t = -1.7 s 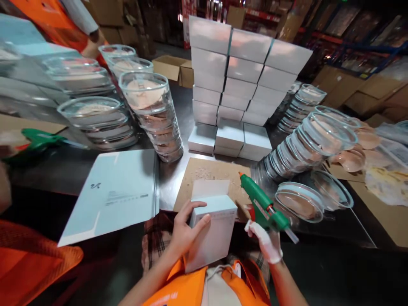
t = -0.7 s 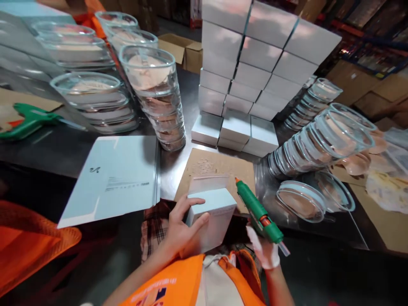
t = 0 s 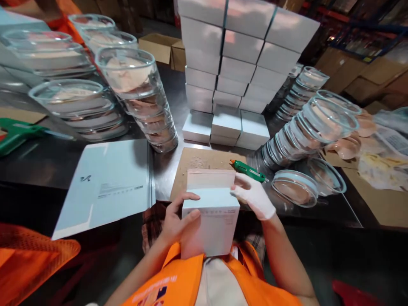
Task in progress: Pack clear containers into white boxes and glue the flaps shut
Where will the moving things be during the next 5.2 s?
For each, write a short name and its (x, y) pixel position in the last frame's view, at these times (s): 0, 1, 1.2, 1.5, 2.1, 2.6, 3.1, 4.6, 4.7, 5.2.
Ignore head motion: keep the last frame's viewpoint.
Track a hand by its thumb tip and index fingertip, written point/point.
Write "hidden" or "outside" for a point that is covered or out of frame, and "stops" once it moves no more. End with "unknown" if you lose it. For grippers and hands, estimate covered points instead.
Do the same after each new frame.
white cardboard box: (210, 221) (189, 204) (197, 185) (200, 102) (198, 115) stops
white cardboard box: (107, 184) (107, 184) (107, 184) (107, 184) (116, 181) (105, 179) (157, 204) (177, 237) (174, 235) (213, 202)
left hand: (196, 210)/(194, 202) (170, 177)/(172, 178) (151, 170)/(158, 160) (138, 192)/(120, 169) (95, 179)/(74, 185) (83, 178)/(60, 180) (130, 208)/(128, 196) (169, 258)/(171, 229) (165, 256)/(166, 227) (200, 241)/(190, 204)
right hand: (233, 185)/(232, 178) (215, 226)/(218, 209) (214, 209)/(206, 211) (200, 128)/(202, 111) (200, 151)/(196, 140) (203, 125)/(204, 120) (191, 170)/(182, 167) unknown

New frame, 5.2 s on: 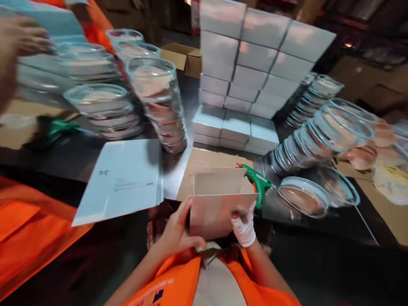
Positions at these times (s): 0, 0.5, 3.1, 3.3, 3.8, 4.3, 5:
white cardboard box: (219, 204) (222, 214) (218, 213) (215, 212) (218, 212) (210, 221) (209, 221)
left hand: (205, 242)/(197, 204) (205, 227)/(204, 211) (209, 211)/(207, 202) (205, 210)/(201, 201) (204, 211)/(201, 203) (195, 203)/(183, 192) (199, 206)/(195, 202)

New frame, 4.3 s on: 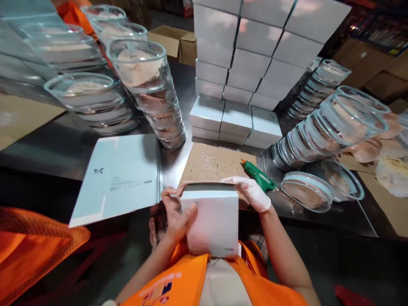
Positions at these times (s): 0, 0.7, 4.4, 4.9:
white cardboard box: (211, 219) (209, 218) (190, 217) (220, 215)
left hand: (194, 202)/(182, 191) (199, 205)/(195, 201) (200, 216)/(198, 197) (213, 203)/(210, 198)
right hand: (239, 188)/(226, 186) (230, 213)/(217, 200) unknown

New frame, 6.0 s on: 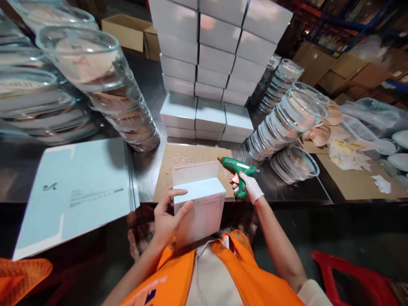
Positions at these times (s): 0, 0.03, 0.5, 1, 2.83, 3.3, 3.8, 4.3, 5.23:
green hot glue gun: (238, 170) (238, 170) (239, 169) (239, 169) (239, 169) (239, 169) (239, 169) (239, 169) (266, 175)
white cardboard box: (199, 208) (199, 209) (200, 219) (200, 215) (242, 110) stops
white cardboard box: (78, 193) (78, 193) (78, 193) (78, 193) (164, 214) (175, 234) (199, 195) (203, 208) (203, 205)
left hand: (188, 200)/(183, 195) (188, 200)/(183, 195) (186, 199)/(174, 184) (189, 198)/(186, 198) (146, 224)/(146, 215) (178, 247)/(176, 210) (187, 219)/(178, 196) (194, 225)/(186, 207) (192, 197)/(188, 189)
right hand: (239, 170)/(238, 181) (239, 171)/(240, 181) (229, 186)/(214, 182) (212, 200)/(207, 189) (198, 181)/(193, 172) (204, 222)/(192, 234) (222, 210)/(230, 177) (227, 194)/(240, 178) (245, 192)/(245, 199)

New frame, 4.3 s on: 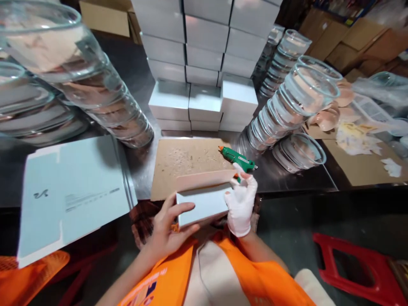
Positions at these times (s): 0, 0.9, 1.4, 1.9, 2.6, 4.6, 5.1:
green hot glue gun: (237, 159) (269, 167) (221, 204) (230, 183) (240, 160) stops
white cardboard box: (204, 202) (197, 201) (204, 190) (197, 199) (203, 204) hidden (204, 182)
clear oval container with lid: (302, 150) (302, 150) (302, 150) (302, 150) (302, 150) hidden (268, 151)
left hand: (194, 221)/(184, 204) (190, 194)/(184, 186) (200, 197)/(195, 187) (193, 197)/(188, 189) (193, 200)/(186, 189) unknown
right hand: (226, 189)/(240, 171) (246, 185)/(247, 193) (214, 212)/(216, 207) unknown

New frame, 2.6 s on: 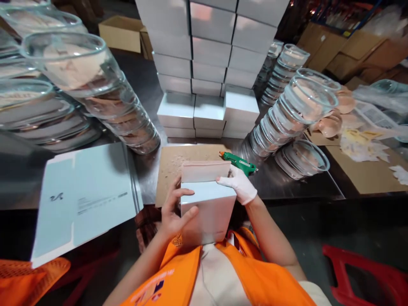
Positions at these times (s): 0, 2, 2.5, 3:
white cardboard box: (206, 208) hidden (205, 184) (199, 186)
clear oval container with lid: (305, 157) hidden (273, 161) (192, 188)

